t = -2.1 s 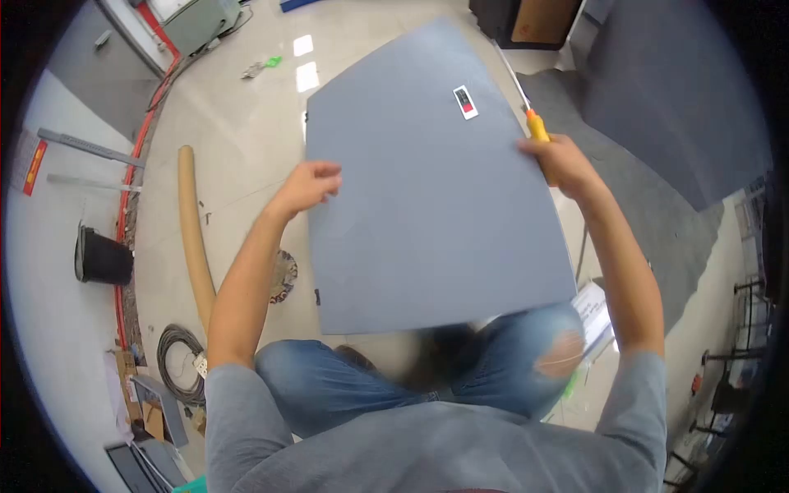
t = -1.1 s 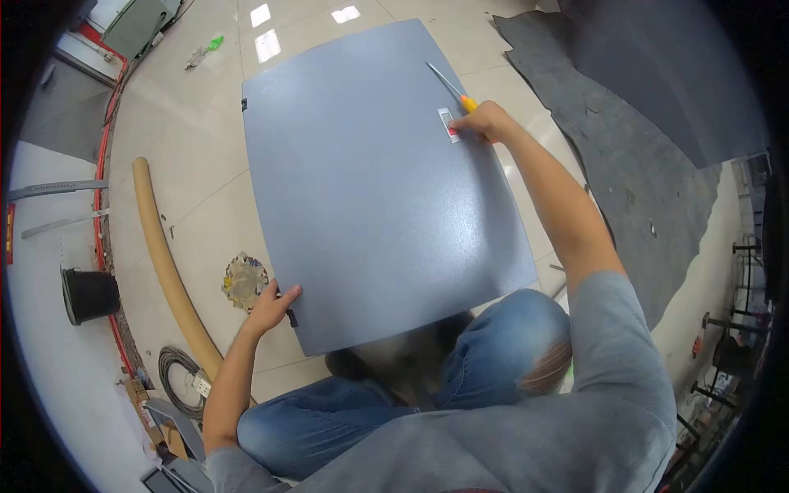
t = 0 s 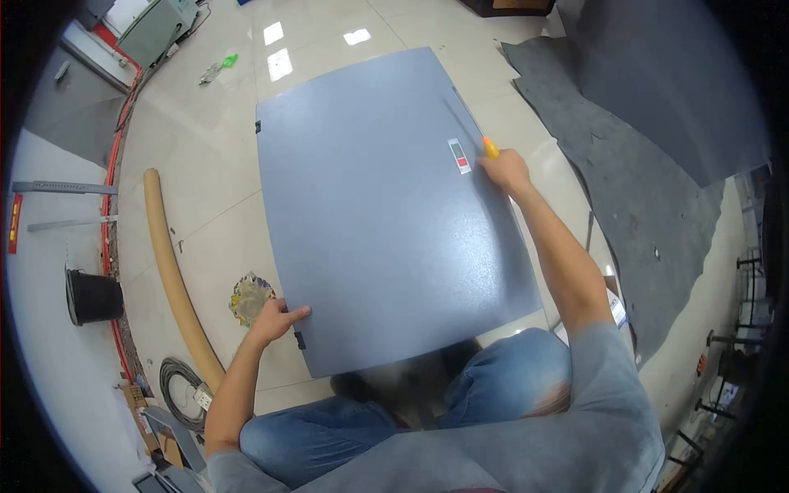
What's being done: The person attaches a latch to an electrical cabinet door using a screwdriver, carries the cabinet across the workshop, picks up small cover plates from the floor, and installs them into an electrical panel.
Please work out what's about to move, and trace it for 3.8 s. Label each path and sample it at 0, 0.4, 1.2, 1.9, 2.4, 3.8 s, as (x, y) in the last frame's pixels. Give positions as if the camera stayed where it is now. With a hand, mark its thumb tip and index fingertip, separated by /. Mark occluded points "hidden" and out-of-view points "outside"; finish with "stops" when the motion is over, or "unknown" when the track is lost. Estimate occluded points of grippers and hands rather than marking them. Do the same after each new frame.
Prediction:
gray electrical cabinet: (392, 212) (391, 213) (397, 208) (257, 301) (256, 247) (241, 247)
yellow-handled screwdriver: (487, 143) (482, 143) (505, 126) (64, 269) (70, 259) (65, 276)
right hand: (481, 163)/(497, 166) (477, 159)/(496, 166) (492, 129)/(495, 138) (112, 215)/(136, 196) (97, 241)/(112, 240) (120, 258)/(144, 249)

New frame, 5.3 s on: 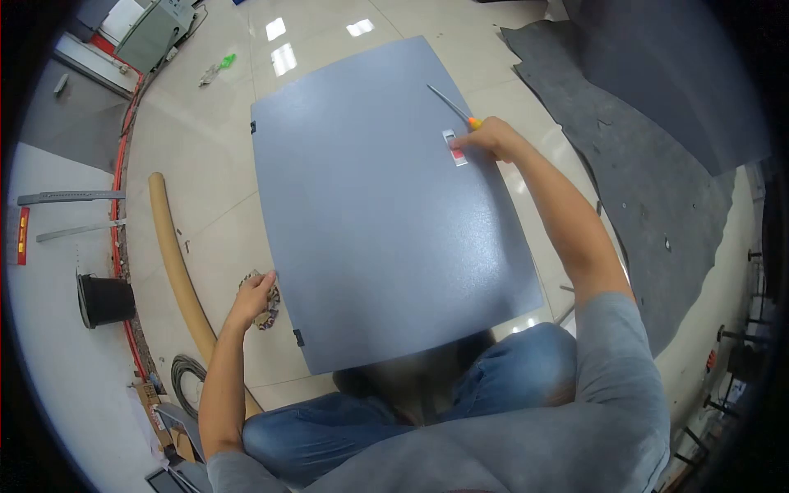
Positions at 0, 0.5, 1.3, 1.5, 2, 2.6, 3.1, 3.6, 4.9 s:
gray electrical cabinet: (390, 203) (390, 209) (388, 206) (376, 208) (349, 197) (328, 108) (364, 102) (332, 76) hidden
yellow-handled screwdriver: (472, 121) (482, 135) (541, 207) (579, 214) stops
left hand: (272, 273)/(273, 284) (292, 267)/(282, 288) (301, 332)/(294, 315) (317, 365)/(323, 364) (242, 317)/(241, 326) (263, 99)/(245, 125) (288, 68)/(276, 88) (238, 53)/(227, 77) unknown
right hand: (451, 142)/(480, 146) (483, 157)/(493, 164) (529, 201)/(541, 208) (521, 198)/(496, 212) (464, 240)/(487, 251) (447, 25)/(455, 59) (451, 67)/(432, 81) (435, 27)/(414, 40) (709, 373)/(591, 328)

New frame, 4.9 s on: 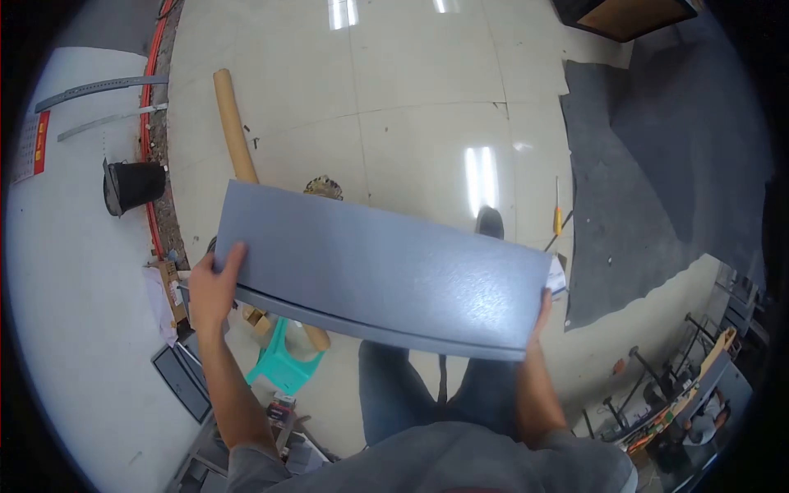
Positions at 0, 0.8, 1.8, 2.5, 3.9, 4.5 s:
gray electrical cabinet: (385, 271) (274, 290) (274, 316) (280, 324) (327, 381) (513, 381)
left hand: (242, 248)/(224, 264) (167, 252)/(174, 261) unknown
right hand: (544, 294)/(524, 273) (400, 268)/(395, 248) (381, 227)/(408, 219) (403, 229)/(416, 231) (512, 408)/(521, 404) (541, 459)/(540, 454)

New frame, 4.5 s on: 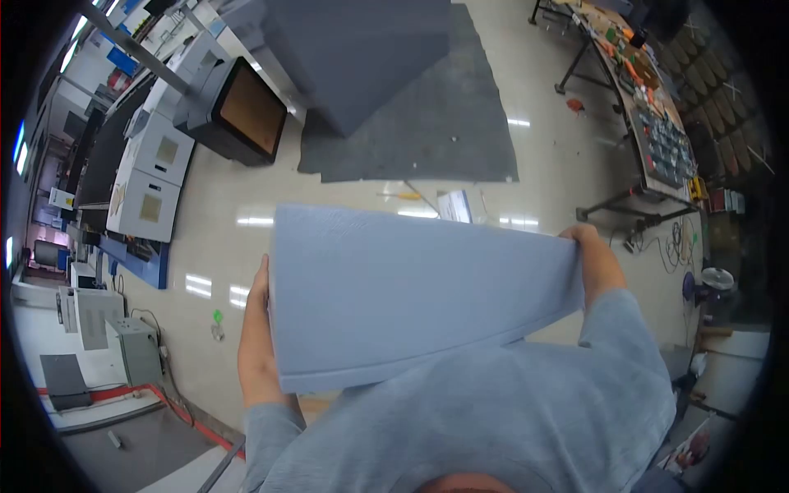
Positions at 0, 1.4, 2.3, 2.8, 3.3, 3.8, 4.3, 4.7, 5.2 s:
gray electrical cabinet: (413, 290) (547, 42) outside outside outside outside outside outside outside
right hand: (557, 240)/(565, 237) (587, 119)/(591, 135) (587, 32)/(592, 41) outside/(571, 5) outside outside outside outside outside

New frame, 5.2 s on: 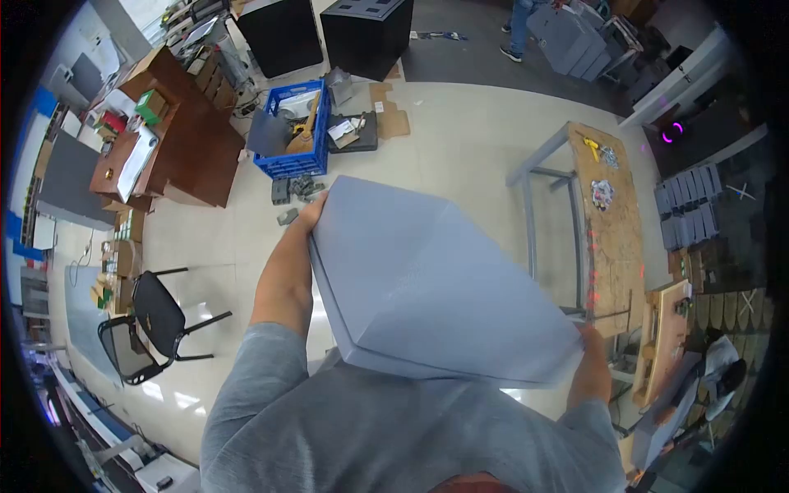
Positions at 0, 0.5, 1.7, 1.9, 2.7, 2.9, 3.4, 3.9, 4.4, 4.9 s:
gray electrical cabinet: (432, 290) (444, 184) (424, 63) (425, 58) (456, 52) (457, 65) (447, 67) (444, 75) (440, 72) (434, 58)
left hand: (324, 191)/(326, 205) (363, 79)/(362, 85) (339, 40)/(340, 52) (333, 43)/(337, 54) (380, 84)/(389, 94) (381, 89)/(389, 98) (384, 97)/(392, 106) (394, 103)/(400, 111) (395, 101)/(401, 109) (388, 85)/(397, 99)
right hand: (570, 325)/(572, 331) (560, 289)/(563, 287) (538, 61)/(540, 67) (525, 44)/(529, 48) (467, 12)/(471, 13) (463, 27)/(466, 28) (450, 35)/(455, 36) (442, 45)/(445, 46) (434, 44)/(435, 46) (428, 32)/(428, 35)

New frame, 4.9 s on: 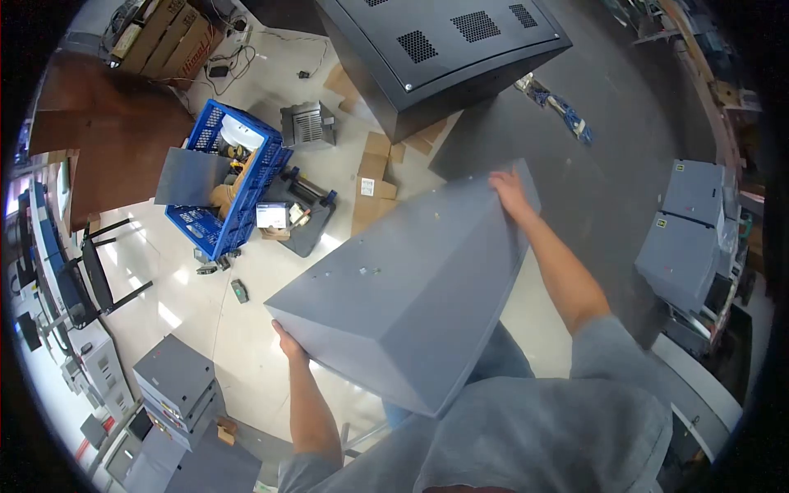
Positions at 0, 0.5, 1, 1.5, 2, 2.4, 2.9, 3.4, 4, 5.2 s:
gray electrical cabinet: (407, 296) (460, 276) (529, 214) (556, 167) (537, 165) (547, 170) (549, 162) (525, 183) (604, 249) hidden
left hand: (273, 323)/(292, 322) (321, 332)/(333, 334) (413, 307)/(418, 305) (473, 255)/(464, 271) (474, 253)/(461, 283) (477, 256)/(460, 279) (479, 225)/(452, 247) (446, 232)/(426, 249) (581, 296)/(560, 295) (635, 323)/(630, 319)
right hand: (493, 180)/(492, 178) (556, 205)/(545, 202) (590, 116)/(575, 118) (589, 90)/(575, 95) (658, 131)/(651, 127) unknown

